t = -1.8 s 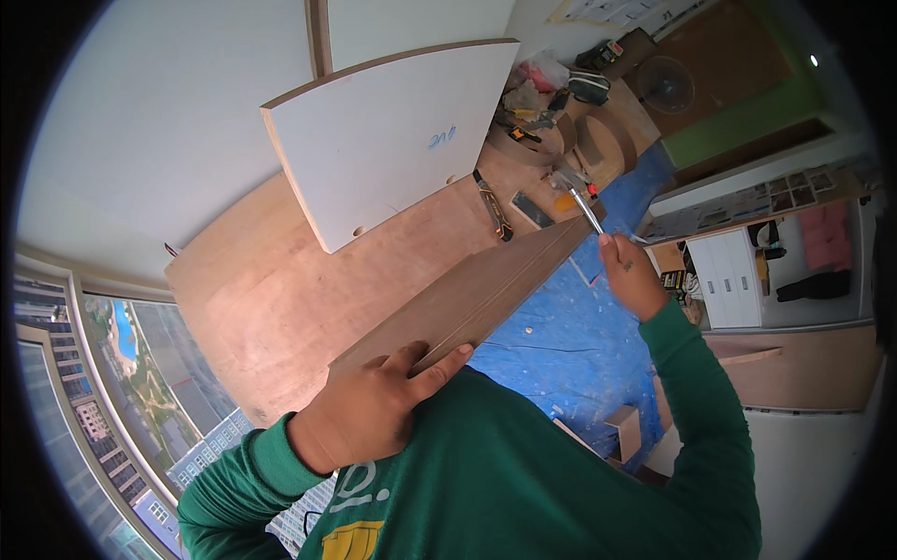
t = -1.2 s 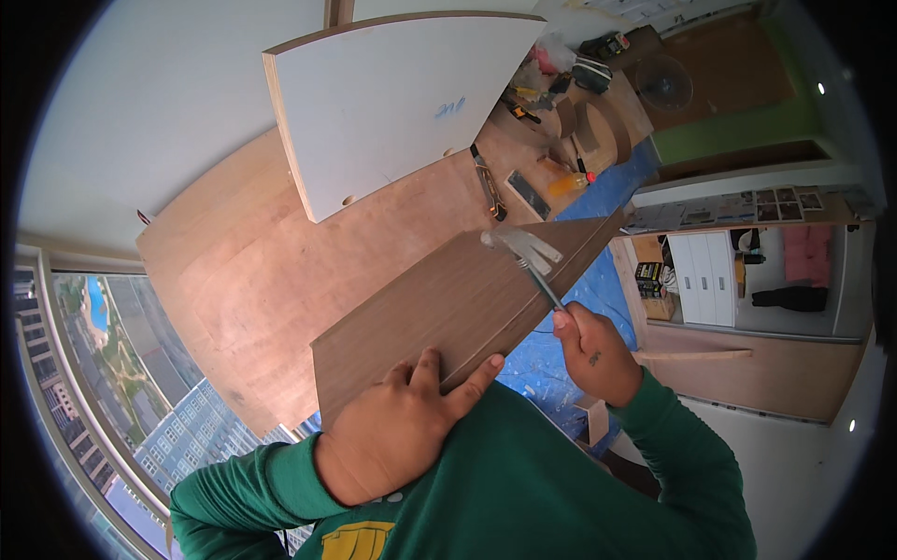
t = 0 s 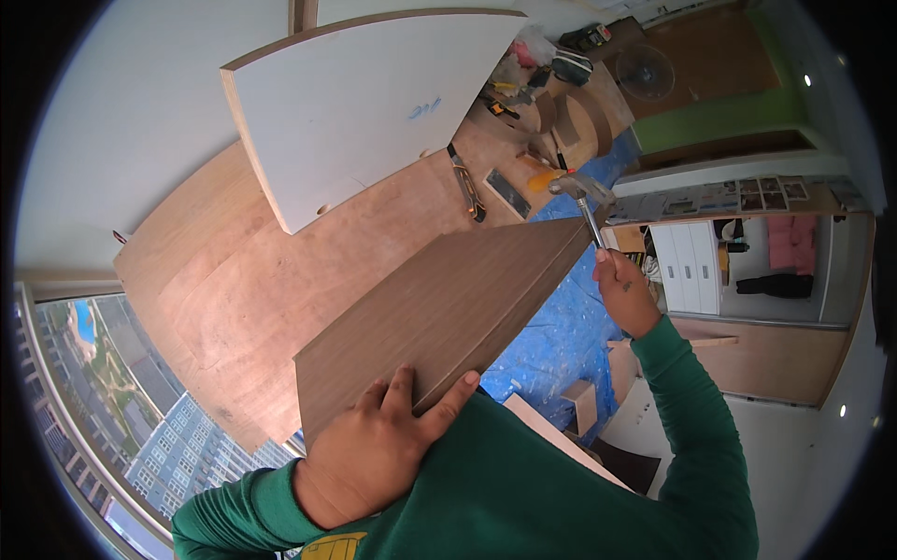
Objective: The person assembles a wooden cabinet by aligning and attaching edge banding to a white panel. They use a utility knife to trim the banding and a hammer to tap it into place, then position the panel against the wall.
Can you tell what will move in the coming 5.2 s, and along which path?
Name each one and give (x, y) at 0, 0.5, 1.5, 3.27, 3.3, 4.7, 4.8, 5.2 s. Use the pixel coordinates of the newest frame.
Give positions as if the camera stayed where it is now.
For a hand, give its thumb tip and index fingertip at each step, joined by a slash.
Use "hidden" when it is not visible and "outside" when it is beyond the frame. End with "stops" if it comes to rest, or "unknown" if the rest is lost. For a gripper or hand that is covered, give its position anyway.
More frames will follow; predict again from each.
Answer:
steel claw hammer: (590, 223) (602, 203) (564, 240) (494, 305) (490, 313) (536, 236) (539, 233) (429, 351)
wood-grain cabinet panel with white back: (442, 311) (449, 303) (453, 305) (468, 306) (464, 308) (428, 340) (423, 341) (420, 344)
left hand: (422, 424)/(478, 375) (419, 421)/(474, 373) (415, 424)/(469, 373) (385, 425)/(459, 370) (384, 426)/(457, 370) (318, 427)/(279, 395) (331, 418)/(309, 387) (341, 413)/(341, 397)
right hand: (598, 251)/(600, 277) (612, 228)/(610, 264) (572, 269)/(574, 304) (523, 320)/(523, 346) (501, 344)/(504, 365) (542, 261)/(527, 288) (543, 259)/(529, 289) (441, 393)/(450, 404)

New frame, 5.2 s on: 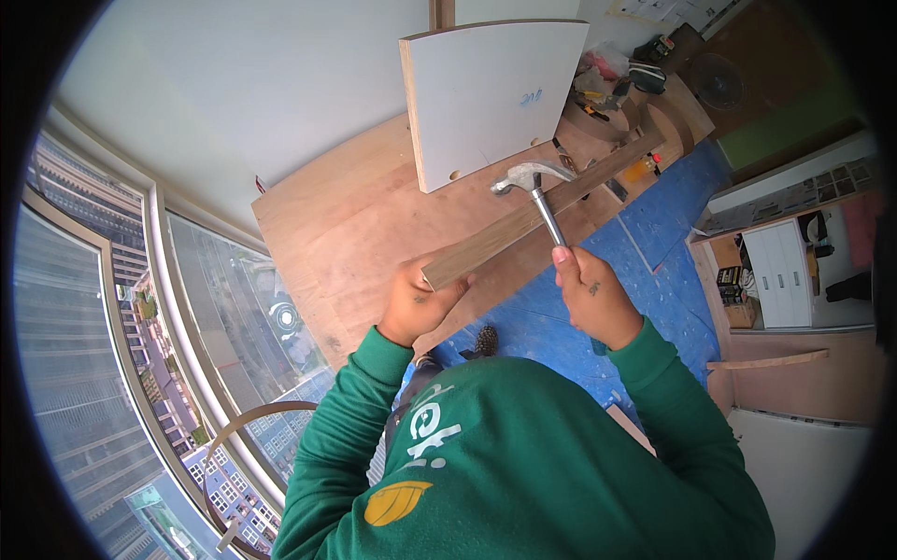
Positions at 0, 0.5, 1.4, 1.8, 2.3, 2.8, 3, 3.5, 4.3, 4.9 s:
steel claw hammer: (547, 217) (454, 288) (458, 267) (483, 258) (467, 276) (584, 206) (493, 268) (490, 279) (609, 183) (601, 221)
wood-grain cabinet panel with white back: (540, 217) (546, 235) (536, 223) (535, 227) (535, 223) (521, 235) (533, 217) (535, 227) (526, 238) (518, 237)
left hand: (467, 282)/(470, 265) (477, 289)/(480, 268) (474, 293)/(486, 247) (475, 295)/(487, 247) (473, 298)/(485, 252) (477, 298)/(488, 257) (474, 300)/(484, 259) (470, 313)/(494, 269) (474, 309)/(496, 264) (475, 307)/(493, 256)
right hand: (556, 250)/(563, 280) (471, 324)/(493, 344) (470, 304)/(488, 324) (491, 290)/(507, 313) (474, 314)/(493, 333) (582, 230)/(587, 268) (500, 304)/(516, 329) (499, 311)/(516, 336) (620, 207)/(622, 241) (608, 256)/(605, 280)

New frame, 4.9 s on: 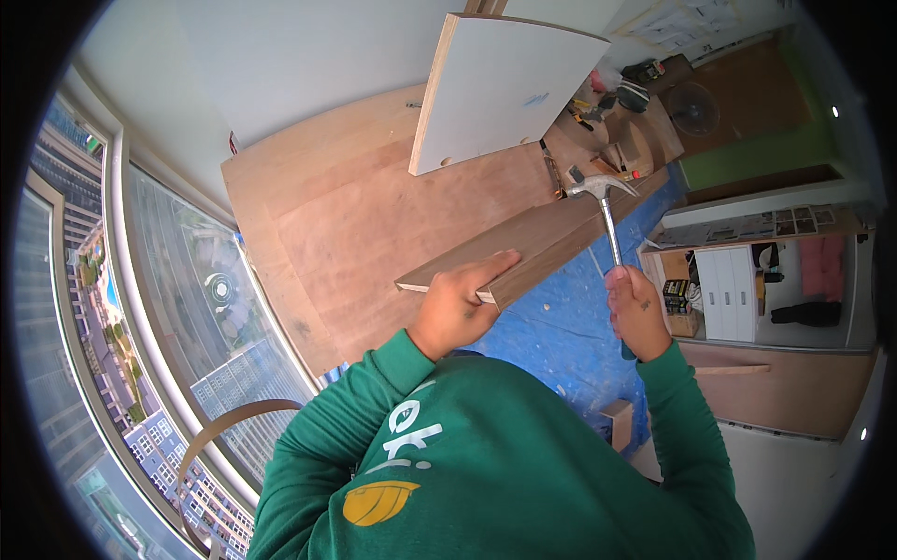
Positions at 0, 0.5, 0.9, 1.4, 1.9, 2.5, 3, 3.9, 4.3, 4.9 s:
steel claw hammer: (611, 234) (495, 284) (514, 278) (574, 239) (614, 219) (615, 208) (603, 230) (502, 286) (584, 230) (670, 173)
wood-grain cabinet panel with white back: (540, 239) (539, 234) (542, 230) (516, 245) (520, 241) (522, 237) (522, 239) (524, 231) (515, 239) (523, 236)
left hand: (487, 303)/(513, 255) (498, 297)/(518, 253) (498, 296)/(517, 256) (494, 307)/(523, 262) (492, 308)/(521, 262) (496, 311)/(520, 267) (493, 308)/(516, 267) (499, 307)/(510, 274) (498, 305)/(517, 263) (495, 304)/(516, 264)
right hand: (615, 267)/(607, 288) (512, 339)/(526, 351) (532, 325)/(541, 339) (581, 277)/(594, 302) (621, 250)/(624, 274) (621, 237)/(626, 264) (609, 265)/(610, 294) (527, 323)/(539, 338) (594, 259)/(603, 288) (673, 185)/(674, 212)

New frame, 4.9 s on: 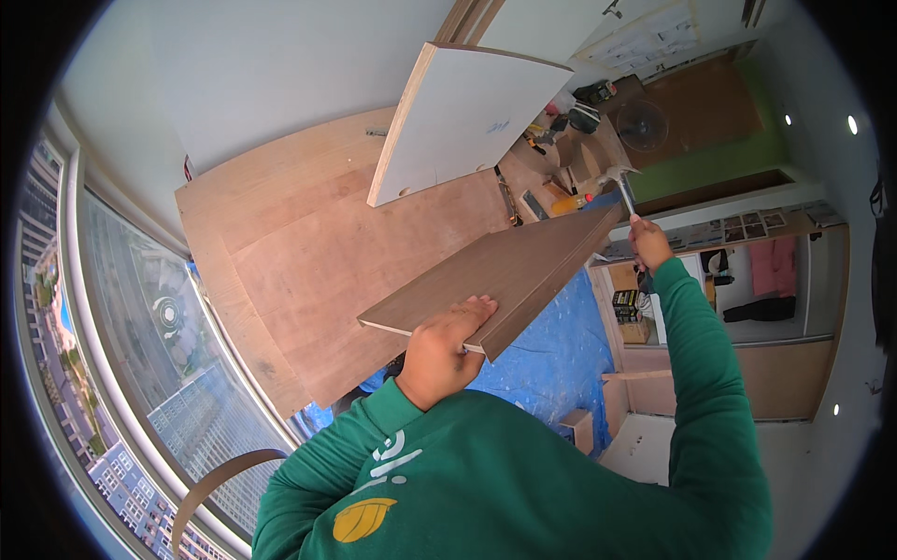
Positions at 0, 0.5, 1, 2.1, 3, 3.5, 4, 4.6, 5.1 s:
steel claw hammer: (628, 200) (622, 213) (571, 275) (542, 309) (648, 258) (529, 252) (489, 219) (511, 217) (492, 209)
wood-grain cabinet panel with white back: (498, 276) (501, 279) (495, 285) (485, 278) (516, 272) (514, 267) (508, 271) (507, 265) (482, 312)
left hand: (472, 343)/(492, 305) (471, 358)/(497, 316) (476, 360)/(498, 318) (478, 355)/(498, 316) (453, 350)/(452, 314) (448, 400)/(378, 315) (480, 406)/(384, 363) (457, 370)/(388, 369) (436, 421)/(417, 392)
right hand: (631, 212)/(631, 237) (626, 225)/(625, 249) (576, 303)/(574, 336) (551, 337)/(557, 360) (630, 250)/(625, 266) (527, 265)/(527, 265) (494, 235)/(496, 233) (524, 231)/(525, 230) (505, 218)/(503, 215)

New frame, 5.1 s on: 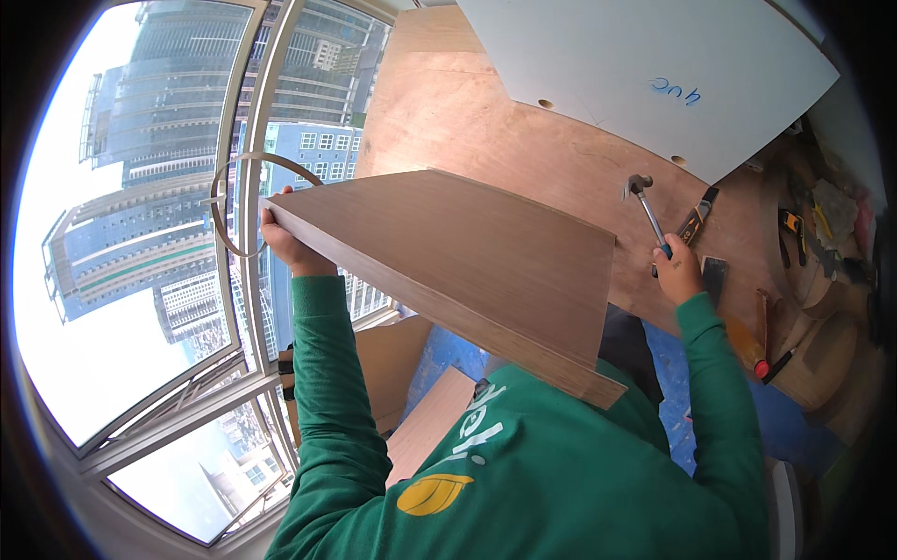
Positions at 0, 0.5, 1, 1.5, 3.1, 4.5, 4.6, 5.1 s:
steel claw hammer: (653, 223) (642, 207) (635, 196) (636, 193) (417, 226) (445, 249) (446, 249) (441, 238)
wood-grain cabinet panel with white back: (469, 259) (447, 296) (444, 324) (433, 331) (476, 233) (406, 285) (407, 285) (399, 273)
left hand: (266, 209)/(284, 193) (253, 239)/(276, 213) (243, 235)/(281, 211) (236, 232)/(265, 206) (288, 205)/(301, 188) unknown
right hand: (655, 248)/(661, 245) (646, 240)/(650, 224) (644, 230)/(646, 213) (643, 223)/(644, 208) (493, 310)/(498, 294) (492, 352)/(505, 289) (494, 352)/(505, 290) (489, 349)/(495, 272)

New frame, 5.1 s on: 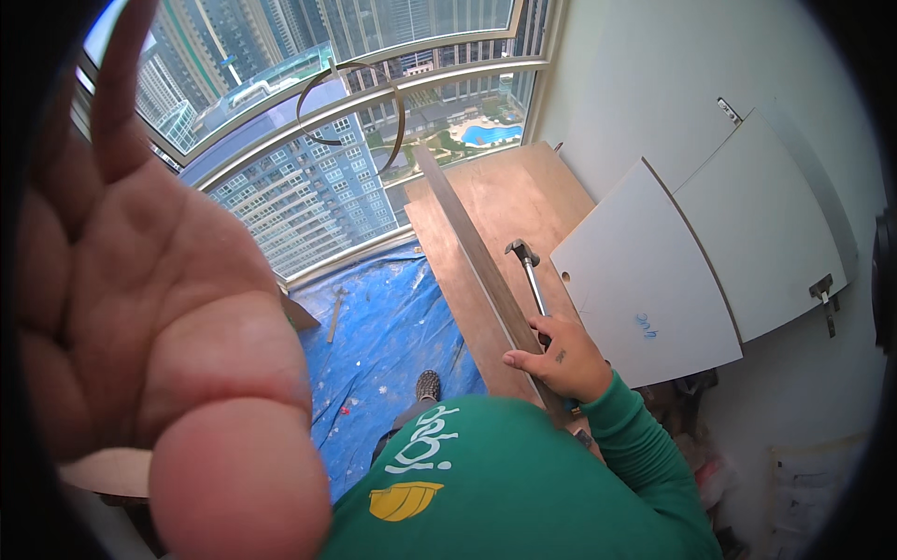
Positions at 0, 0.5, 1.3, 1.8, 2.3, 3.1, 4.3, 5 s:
steel claw hammer: (534, 286) (576, 268) (545, 397) (548, 386) (528, 346) (483, 220) (589, 422) (580, 386)
wood-grain cabinet panel with white back: (486, 277) (494, 306) (512, 297) (508, 283) (509, 283) (524, 295) (526, 295) (524, 280)
left hand: (349, 317)/(154, 76) (472, 264)/(468, 225) (494, 206)/(492, 177) (458, 147)/(425, 134) (451, 139)/(451, 133) (461, 152)/(467, 144) (466, 136)/(467, 143) (467, 128)/(465, 127)
right hand: (507, 358)/(528, 325) (574, 317)/(576, 282) (573, 397)/(602, 395) (570, 386)/(608, 385) (547, 338)/(592, 341) (497, 213)/(526, 236) (607, 414)/(647, 412) (596, 385)/(645, 379)

